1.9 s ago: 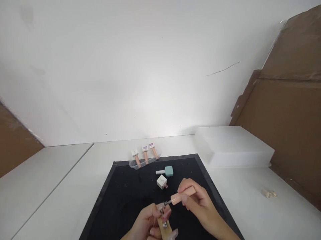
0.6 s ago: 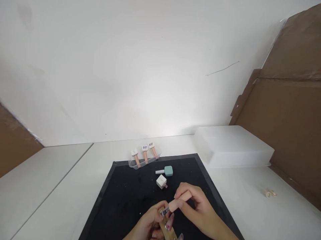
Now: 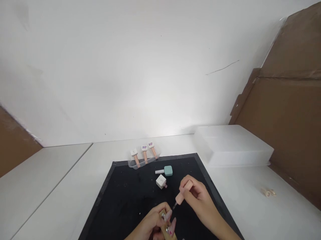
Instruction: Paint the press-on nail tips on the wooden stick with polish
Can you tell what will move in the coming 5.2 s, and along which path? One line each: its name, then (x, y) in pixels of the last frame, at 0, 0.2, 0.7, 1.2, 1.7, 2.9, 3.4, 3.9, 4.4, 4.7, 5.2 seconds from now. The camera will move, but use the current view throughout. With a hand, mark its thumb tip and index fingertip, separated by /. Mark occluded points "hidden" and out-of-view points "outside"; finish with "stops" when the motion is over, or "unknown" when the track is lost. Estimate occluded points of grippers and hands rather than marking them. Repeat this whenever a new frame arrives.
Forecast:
nail polish brush with peach cap: (183, 194) (181, 198) (180, 199) (180, 197) (180, 198) (180, 196) (177, 202) (182, 191) (181, 195) (179, 199) (180, 199)
left hand: (167, 225)/(166, 219) (166, 224)/(167, 217) (166, 224)/(167, 217) (166, 220)/(165, 217) (166, 221)/(165, 218) (162, 218)/(158, 223) (166, 232)/(170, 225) (163, 232)/(167, 226) (163, 232)/(167, 225) (164, 228)/(167, 223) (164, 224)/(165, 221)
right hand: (179, 186)/(183, 196) (179, 190)/(180, 196) (178, 191)/(179, 197) (178, 191)/(179, 200) (178, 192)/(179, 202) (179, 191)/(180, 201) (177, 193)/(176, 200) (178, 180)/(182, 189) (177, 182)/(181, 193) (176, 186)/(178, 196) (178, 189)/(180, 197)

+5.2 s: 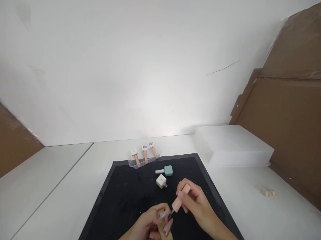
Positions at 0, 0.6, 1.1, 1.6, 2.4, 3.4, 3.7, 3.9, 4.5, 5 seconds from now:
wooden stick with press-on nail tips: (167, 234) (172, 216) (165, 193) (164, 197) (162, 224) (164, 224) (162, 226) (163, 224) (165, 225) (164, 227)
nail polish brush with peach cap: (180, 199) (181, 181) (179, 177) (177, 180) (181, 180) (178, 185) (183, 190) (185, 194) (179, 203) (182, 196)
left hand: (164, 224)/(165, 221) (157, 199)/(159, 202) (151, 190)/(154, 186) (153, 189)/(154, 187) (161, 203)/(160, 208) (164, 201)/(163, 210) (163, 202)/(165, 209) (163, 201)/(164, 208) (169, 203)/(167, 210) (168, 205)/(165, 212)
right hand: (178, 189)/(180, 197) (182, 173)/(180, 178) (181, 175)/(178, 175) (178, 180)/(177, 178) (179, 187)/(178, 184) (177, 188)/(173, 188) (185, 190)/(183, 190) (185, 190)/(183, 194) (173, 198)/(175, 205) (177, 192)/(183, 202)

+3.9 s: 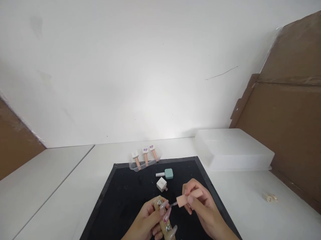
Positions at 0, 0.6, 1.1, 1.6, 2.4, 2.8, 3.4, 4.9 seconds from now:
nail polish brush with peach cap: (188, 198) (182, 207) (185, 200) (183, 203) (183, 206) (184, 202) (184, 201) (186, 200)
left hand: (167, 205)/(167, 211) (172, 207)/(170, 214) (171, 209)/(168, 216) (172, 208)/(169, 215) (171, 210)/(164, 214) (170, 208)/(164, 214) (169, 208)/(162, 214) (167, 212)/(160, 216)
right hand: (188, 194)/(186, 198) (177, 202)/(178, 208) (180, 195)/(186, 206) (178, 201)/(183, 211) (179, 206)/(180, 210) (180, 200)/(181, 207) (182, 199)/(183, 209) (184, 199)/(182, 199)

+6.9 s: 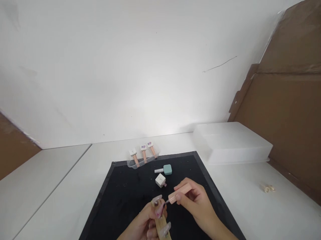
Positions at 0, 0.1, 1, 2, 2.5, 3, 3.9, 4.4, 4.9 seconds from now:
wooden stick with press-on nail tips: (162, 228) (162, 229) (168, 233) (170, 234) (170, 232) (171, 233) stops
nail polish brush with peach cap: (178, 194) (180, 191) (183, 197) (180, 200) (181, 207) (182, 201) (184, 201) (182, 204) (181, 210)
left hand: (162, 210)/(157, 215) (161, 211)/(157, 216) (170, 217)/(164, 218) (173, 214)/(168, 217) (175, 212)/(167, 217) (176, 214)/(169, 218) (178, 219)/(170, 219) (180, 215)/(171, 217) (180, 217)/(171, 217)
right hand: (174, 192)/(176, 195) (176, 188)/(178, 193) (179, 190)/(182, 202) (172, 197)/(181, 211) (173, 209)/(185, 220) (174, 198)/(185, 211) (176, 197)/(189, 209) (173, 204)/(186, 215) (172, 211)/(183, 221)

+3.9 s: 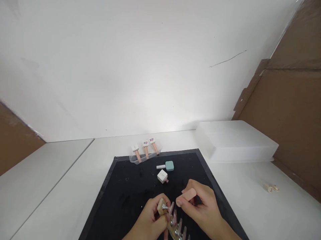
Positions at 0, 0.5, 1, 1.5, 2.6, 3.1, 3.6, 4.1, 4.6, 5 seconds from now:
nail polish brush with peach cap: (185, 198) (183, 201) (182, 207) (184, 206) (183, 199) (183, 197) (185, 193) (185, 195) (183, 201) (183, 200)
left hand: (179, 216)/(171, 215) (181, 211)/(172, 213) (181, 213)/(172, 213) (179, 212)/(170, 213) (179, 209)/(171, 211) (178, 208)/(171, 212) (176, 208)/(168, 211) (173, 205)/(166, 210) (174, 205)/(167, 210) (177, 210)/(169, 212)
right hand: (177, 194)/(190, 207) (174, 201)/(186, 212) (172, 208)/(183, 218) (174, 206)/(187, 218) (174, 200)/(185, 210) (174, 198)/(187, 208) (177, 193)/(188, 204) (179, 194)/(182, 206) (177, 201)/(180, 210) (176, 199)/(181, 210)

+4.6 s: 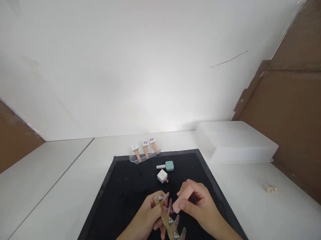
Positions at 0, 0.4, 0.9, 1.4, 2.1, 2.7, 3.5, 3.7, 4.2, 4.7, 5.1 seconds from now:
wooden stick with press-on nail tips: (169, 223) (171, 227) (171, 232) (171, 231) (170, 225) (171, 225) (169, 228) (168, 227) (170, 226) (168, 226) (166, 226)
nail polish brush with peach cap: (182, 200) (182, 199) (182, 195) (184, 190) (182, 202) (185, 189) (184, 195) (184, 201) (181, 205) (180, 203) (184, 195)
left hand: (173, 204)/(167, 209) (176, 209)/(168, 211) (173, 216)/(170, 213) (172, 217)/(170, 213) (173, 209)/(169, 209) (173, 207)/(169, 208) (166, 214)/(166, 212) (166, 213)/(166, 211) (168, 211)/(168, 211) (164, 208)/(166, 208) (164, 210)/(165, 210)
right hand: (176, 200)/(179, 209) (175, 198)/(180, 209) (174, 195)/(183, 207) (177, 188)/(185, 200) (173, 206)/(188, 213) (179, 186)/(187, 198) (179, 193)/(182, 201) (179, 200)/(180, 201) (174, 205)/(179, 210) (175, 204)/(177, 206) (181, 194)/(181, 196)

